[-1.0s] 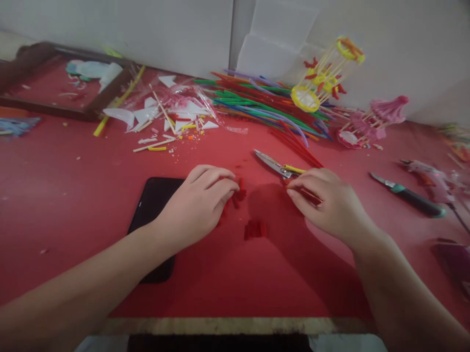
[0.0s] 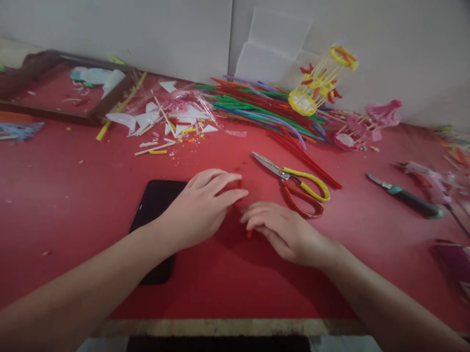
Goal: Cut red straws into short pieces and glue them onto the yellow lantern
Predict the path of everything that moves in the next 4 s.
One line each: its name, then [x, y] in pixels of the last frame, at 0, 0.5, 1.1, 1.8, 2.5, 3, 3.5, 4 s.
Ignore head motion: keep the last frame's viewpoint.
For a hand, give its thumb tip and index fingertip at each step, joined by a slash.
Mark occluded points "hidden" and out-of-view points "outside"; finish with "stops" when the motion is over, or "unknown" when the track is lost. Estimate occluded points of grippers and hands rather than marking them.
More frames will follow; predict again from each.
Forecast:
short red straw piece: [250, 233] [267, 202] [259, 200] [252, 207] stops
short red straw piece: hidden [237, 198] [241, 197] [245, 203] [248, 207] stops
left hand: [225, 202]/[243, 194] [229, 197]/[235, 199] [243, 198]/[241, 190] [251, 208]/[243, 199] [255, 213]/[243, 202] [255, 217]/[243, 203] [256, 221]/[246, 212] [257, 217]/[242, 208]
right hand: [260, 226]/[248, 235] [268, 206]/[263, 206] [261, 208]/[256, 193] [250, 217]/[242, 197] [253, 213]/[251, 204] [248, 225]/[244, 201] [246, 228]/[241, 203] [248, 228]/[246, 200]

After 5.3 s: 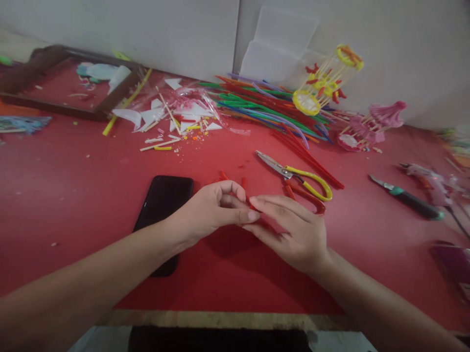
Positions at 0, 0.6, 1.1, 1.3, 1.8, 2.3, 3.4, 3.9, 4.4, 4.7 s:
short red straw piece: [253, 207] [253, 208] [256, 232] [255, 222] [259, 204] [257, 215] [256, 213] [256, 210] [253, 226] [253, 210]
short red straw piece: [251, 206] [251, 207] [253, 205] [254, 205] [256, 203] hidden [255, 212] [253, 218] [251, 225] [251, 209]
left hand: [260, 217]/[245, 203] [262, 221]/[247, 205] [263, 241]/[245, 213] [262, 229]/[252, 211] [258, 209]/[257, 201] [262, 222]/[262, 229] [261, 224]/[257, 230] [259, 217]/[258, 220] [264, 241]/[252, 239] [261, 229]/[251, 225]
right hand: [250, 222]/[246, 205] [249, 229]/[250, 195] [258, 232]/[251, 233] [260, 222]/[256, 222] [270, 206]/[266, 204] [264, 213]/[256, 214] [252, 227]/[251, 210] [254, 220]/[252, 207] [248, 244]/[248, 219] [253, 222]/[247, 207]

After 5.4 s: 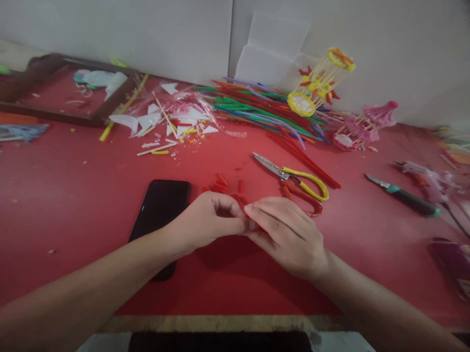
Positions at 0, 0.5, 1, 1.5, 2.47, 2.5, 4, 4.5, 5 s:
short red straw piece: [252, 219] [254, 225] [252, 218] [251, 211] [236, 186] [236, 186] [248, 201] stops
short red straw piece: hidden hidden [251, 217] [250, 211] [234, 185] [234, 185] [246, 201] [247, 200] hidden
left hand: [256, 232]/[242, 230] [260, 229]/[251, 237] [260, 223]/[250, 230] [260, 221]/[246, 230] [242, 193]/[239, 197] [242, 192]/[239, 196] [254, 205]/[249, 213] [253, 205]/[248, 215] [255, 209]/[248, 218]
right hand: [249, 227]/[244, 212] [250, 240]/[247, 216] [248, 233]/[247, 211] [247, 230]/[251, 210] [257, 238]/[251, 236] [258, 239]/[252, 239] [250, 220]/[246, 204] [250, 220]/[249, 205] [248, 221]/[248, 209]

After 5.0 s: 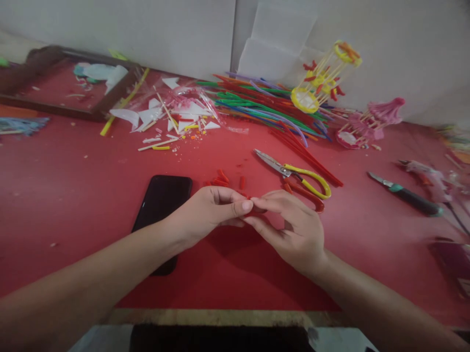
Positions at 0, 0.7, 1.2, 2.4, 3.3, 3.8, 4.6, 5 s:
pile of short red straw pieces: [221, 181] [221, 181] [221, 181] [221, 181] [221, 181] [232, 201] [246, 228] [243, 221]
left hand: [256, 205]/[249, 215] [258, 212]/[246, 223] [260, 210]/[253, 222] [267, 236]/[259, 245] [254, 208]/[255, 207] [244, 205]/[250, 184] [255, 256]/[264, 198] [252, 226]/[258, 206]
right hand: [249, 217]/[250, 205] [245, 224]/[245, 200] [250, 216]/[247, 205] [257, 228]/[253, 226] [261, 207]/[259, 206] [276, 216]/[263, 212] [255, 233]/[256, 233] [256, 219]/[246, 223]

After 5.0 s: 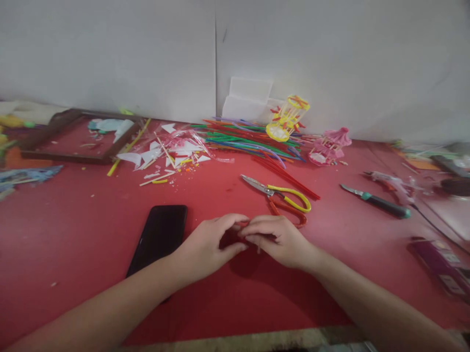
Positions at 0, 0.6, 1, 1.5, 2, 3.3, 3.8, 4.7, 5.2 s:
bunch of long red straws: [288, 177] [288, 177] [288, 177] [288, 177] [283, 172] [274, 159] [294, 159] [271, 147] [227, 157]
pile of short red straw pieces: [235, 240] [225, 247] stops
left hand: [245, 245]/[248, 225] [244, 237]/[245, 239] [246, 241]/[245, 250] [242, 236]/[247, 239] [239, 230]/[242, 235] [229, 193]/[226, 168] [261, 181]/[265, 164] [264, 167]/[266, 169] [244, 177]/[243, 184]
right hand: [247, 237]/[238, 242] [250, 228]/[249, 229] [279, 194]/[272, 192] [302, 186]/[301, 189] [303, 188]/[305, 198] [283, 189]/[281, 194] [303, 192]/[299, 195] [275, 181]/[274, 187] [250, 193]/[244, 190]

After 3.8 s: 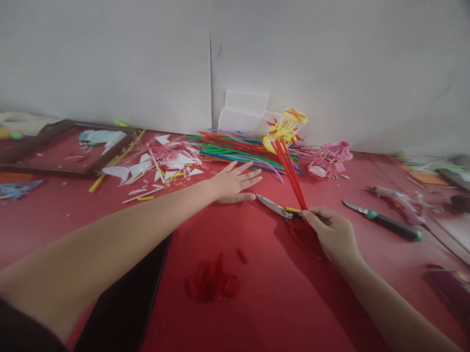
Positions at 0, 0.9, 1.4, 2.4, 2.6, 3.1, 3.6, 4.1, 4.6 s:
bunch of long red straws: [292, 179] [261, 178] [211, 183] [202, 179] [202, 182] [218, 186] [209, 188] [216, 194] [216, 195]
left hand: [258, 198]/[264, 178] [258, 188]/[262, 189] [237, 198]/[236, 204] [234, 198]/[236, 203] [235, 200]/[237, 205] [245, 212]/[249, 206] [237, 204]/[238, 203] [240, 208]/[244, 206] [242, 211]/[246, 211]
right hand: [304, 212]/[300, 214] [272, 203]/[271, 209] [244, 216]/[238, 211] [241, 222]/[235, 221] [243, 226]/[237, 230] [242, 226]/[239, 232] [246, 231]/[245, 221] [246, 230]/[245, 224] [243, 239]/[238, 229]

